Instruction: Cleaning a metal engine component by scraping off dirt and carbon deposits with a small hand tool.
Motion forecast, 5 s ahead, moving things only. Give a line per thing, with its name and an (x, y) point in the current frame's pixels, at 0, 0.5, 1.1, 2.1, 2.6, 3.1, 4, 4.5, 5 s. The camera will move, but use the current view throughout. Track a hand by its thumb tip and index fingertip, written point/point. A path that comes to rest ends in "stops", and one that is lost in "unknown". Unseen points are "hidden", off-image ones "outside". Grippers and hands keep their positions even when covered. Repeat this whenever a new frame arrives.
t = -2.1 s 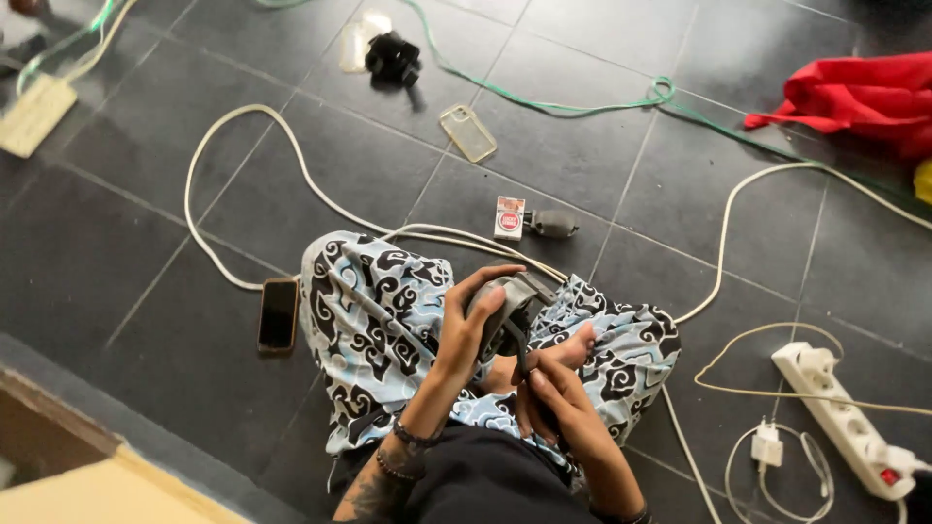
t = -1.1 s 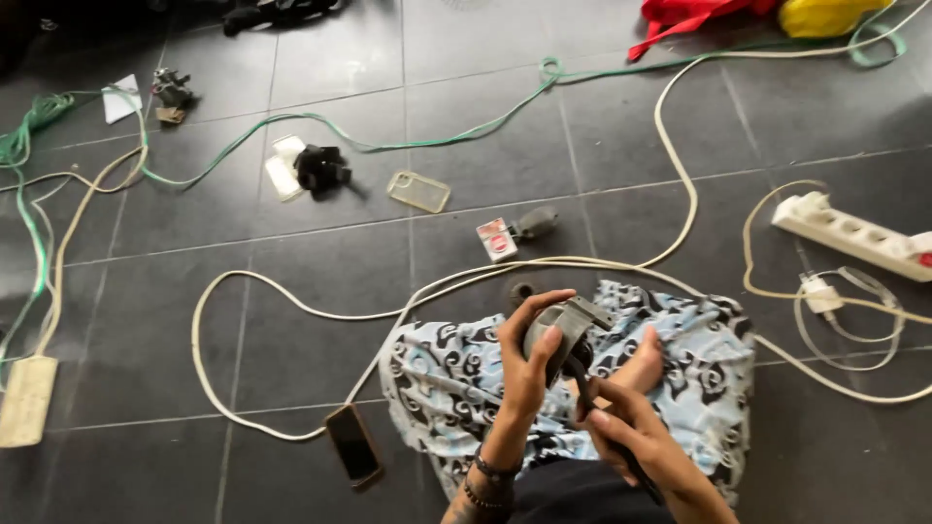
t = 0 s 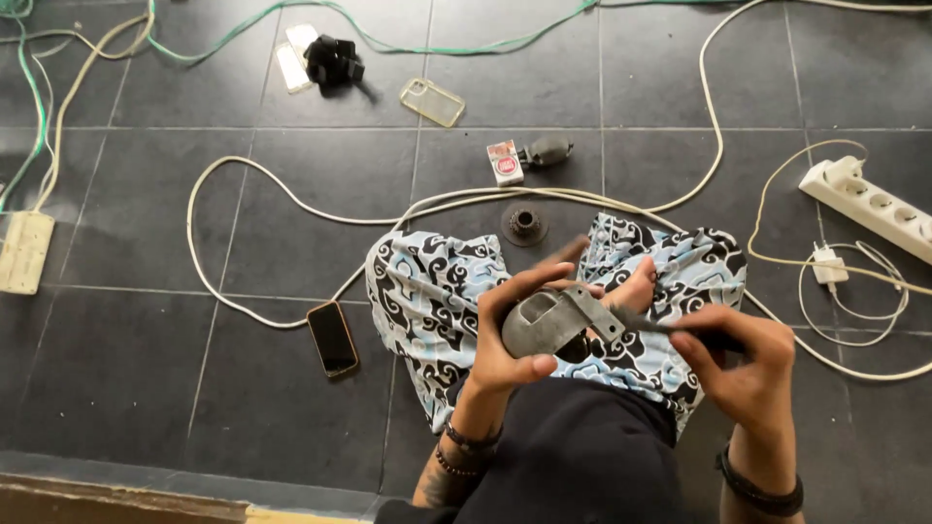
grey metal engine housing: (553, 323) (554, 323) (558, 297) (558, 248) (553, 252) (554, 266) (573, 293) (570, 293) (577, 305)
small black brush: (673, 330) (663, 334) (646, 316) (630, 272) (628, 262) (630, 284) (648, 303) stops
left hand: (560, 364)/(573, 273) (570, 364)/(573, 274) (585, 332)/(568, 254) (590, 264)/(561, 205) (585, 267)/(558, 208) (586, 291)/(566, 223) (602, 328)/(593, 247) (587, 325)/(585, 252) (591, 346)/(603, 269)
right hand: (666, 340)/(675, 328) (648, 339)/(655, 331) (640, 324)/(652, 323) (629, 276)/(642, 283) (634, 272)/(647, 282) (630, 291)/(636, 295) (627, 305)/(646, 300) (645, 304)/(664, 303) (634, 300)/(647, 299)

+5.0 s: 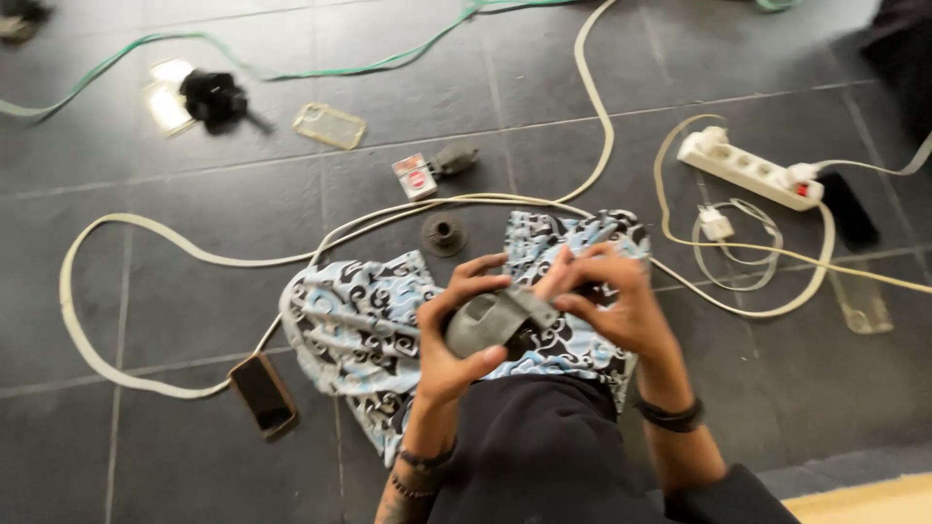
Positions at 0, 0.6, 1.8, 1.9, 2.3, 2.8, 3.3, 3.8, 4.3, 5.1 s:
grey metal engine housing: (492, 323) (466, 312) (475, 314) (464, 308) (468, 311) (490, 305) (459, 308) (440, 303) (515, 300) (566, 306)
small black brush: (561, 301) (543, 320) (522, 349) (520, 344) (523, 341) (538, 338) (567, 308) (595, 307) (544, 369) (578, 272)
left hand: (511, 362)/(511, 282) (471, 341)/(471, 271) (491, 322)/(476, 271) (471, 313)/(459, 264) (480, 320)/(471, 270) (504, 308)/(496, 260) (446, 304)/(462, 255) (400, 276)/(427, 240) (507, 293)/(504, 261) (312, 452)/(287, 430)
right hand: (548, 303)/(560, 299) (544, 317)/(557, 323) (514, 359)/(510, 353) (507, 358)/(502, 336) (525, 360)/(518, 328) (526, 340)/(515, 343) (569, 337)/(559, 340) (598, 327)/(576, 327) (525, 362)/(524, 296) (575, 331)/(569, 313)

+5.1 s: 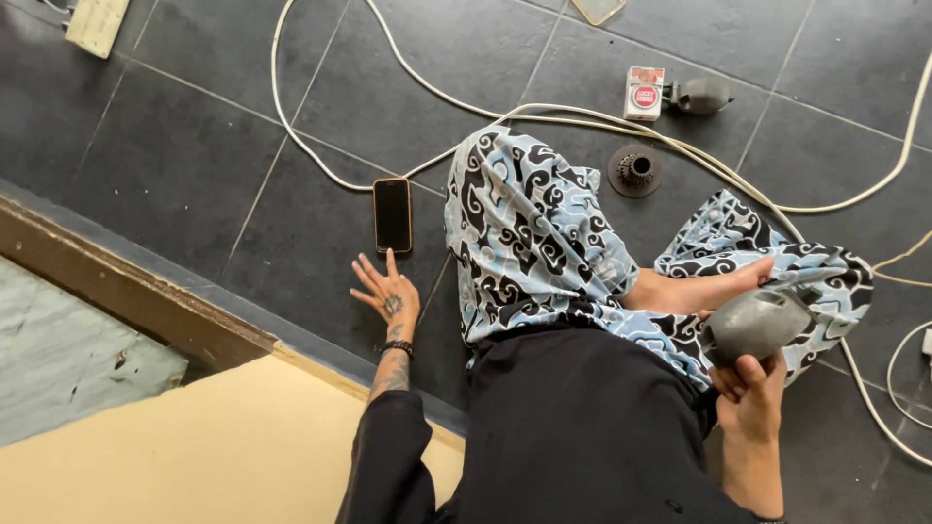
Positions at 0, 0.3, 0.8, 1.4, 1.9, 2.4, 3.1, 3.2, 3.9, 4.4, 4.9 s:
grey metal engine housing: (754, 326) (753, 329) (741, 331) (703, 285) (624, 238) (636, 208) (655, 221) (655, 222) (664, 240) (654, 233) (663, 211)
small black brush: (804, 303) (803, 303) (792, 307) (751, 292) (715, 295) (670, 293) (675, 318) (683, 319) hidden hidden (683, 312)
left hand: (400, 281)/(389, 251) (403, 285)/(394, 244) (429, 267)/(402, 236) (696, 299)/(707, 262) (601, 226)/(628, 209) (629, 214)/(652, 186) (661, 233)/(677, 201) (665, 233)/(679, 199) (675, 256)/(688, 219) (670, 244)/(677, 210) (669, 222)/(684, 186)
right hand: (747, 360)/(747, 333) (744, 362)/(745, 329) (733, 362)/(729, 321) (674, 331)/(725, 266) (718, 314)/(677, 330) (673, 310)/(674, 310) (690, 311)/(685, 304) (688, 310)/(681, 309) (705, 324)/(708, 299) (706, 318)/(694, 311) (700, 300)/(687, 318)

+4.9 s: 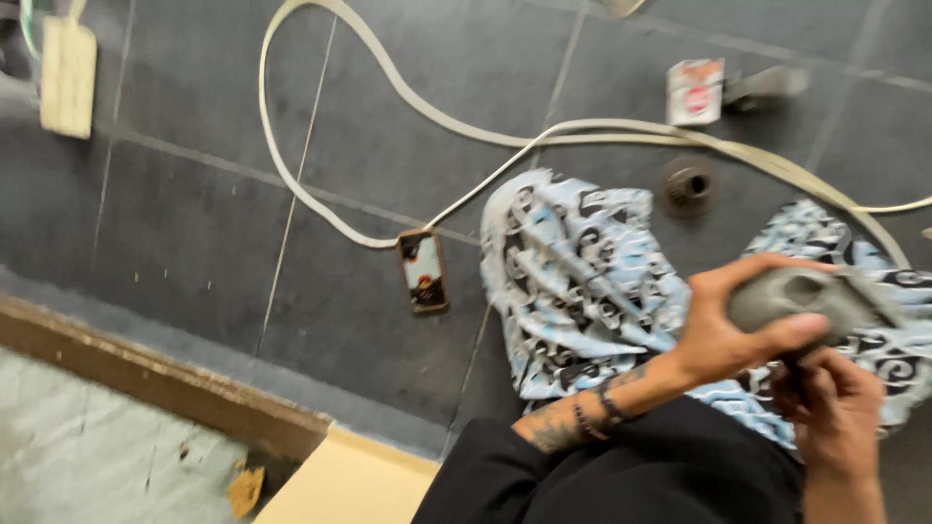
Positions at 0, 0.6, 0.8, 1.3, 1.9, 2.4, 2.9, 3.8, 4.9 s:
grey metal engine housing: (798, 309) (836, 331) (918, 375) outside outside outside outside outside (897, 391)
small black brush: (798, 378) (756, 354) (793, 375) (832, 396) (880, 405) (898, 434) outside (890, 420) (901, 428)
left hand: (813, 329)/(818, 273) (815, 331)/(840, 265) (891, 377)/(931, 308) outside outside outside outside outside (918, 424)/outside
right hand: (823, 371)/(799, 380) (777, 380)/(760, 386) (807, 400)/(778, 403) (837, 410)/(807, 409) (873, 407)/(839, 409) (860, 426)/(873, 423) (896, 436)/outside (857, 437)/(873, 410) (887, 460)/(908, 429)

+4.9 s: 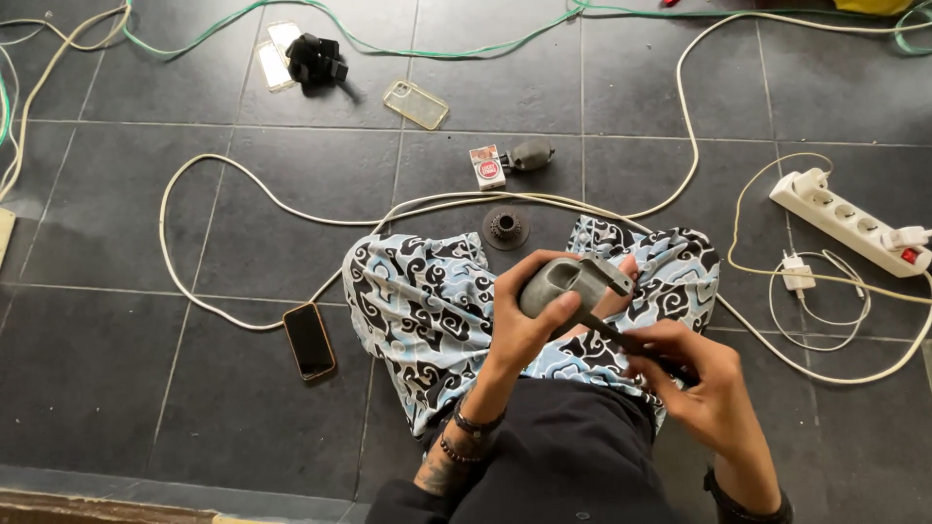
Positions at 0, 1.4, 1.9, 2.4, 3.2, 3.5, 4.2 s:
grey metal engine housing: (568, 293) (569, 299) (544, 279) (531, 276) (549, 285) (526, 293) (520, 305)
small black brush: (629, 342) (612, 351) (603, 334) (580, 353) (592, 350) (644, 355) (642, 354)
left hand: (574, 303)/(578, 262) (583, 308)/(584, 271) (525, 265)/(548, 247) (499, 261)/(526, 243) (525, 273)/(550, 252) (493, 257)/(564, 243) (485, 266)/(561, 222)
right hand: (635, 370)/(629, 339) (629, 369)/(616, 349) (604, 352)/(609, 337) (587, 373)/(590, 361) (597, 367)/(606, 357) (642, 379)/(656, 360) (644, 378)/(652, 361)

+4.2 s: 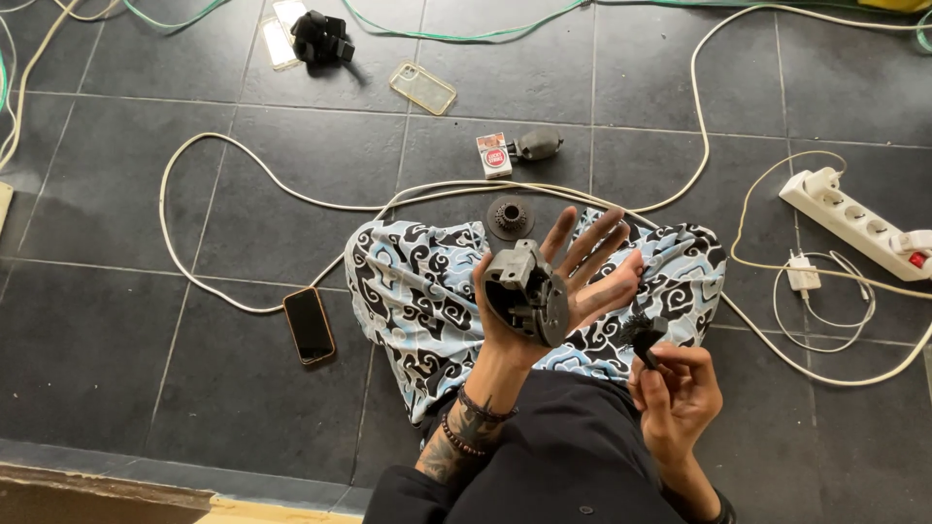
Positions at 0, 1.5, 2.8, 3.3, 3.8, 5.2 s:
grey metal engine housing: (524, 294) (520, 299) (560, 302) (563, 302) (560, 300) (554, 292)
small black brush: (647, 346) (595, 334) (613, 327) (613, 330) (615, 326) (647, 281)
left hand: (490, 253)/(569, 209) (451, 284)/(528, 230) (521, 264)/(562, 242) (522, 259)/(567, 244) (517, 263)/(562, 246) (565, 305)/(550, 262)
right hand: (647, 370)/(657, 353) (599, 351)/(606, 338) (615, 329)/(619, 313) (612, 330)/(624, 317) (617, 327)/(629, 316) (646, 291)/(665, 281)

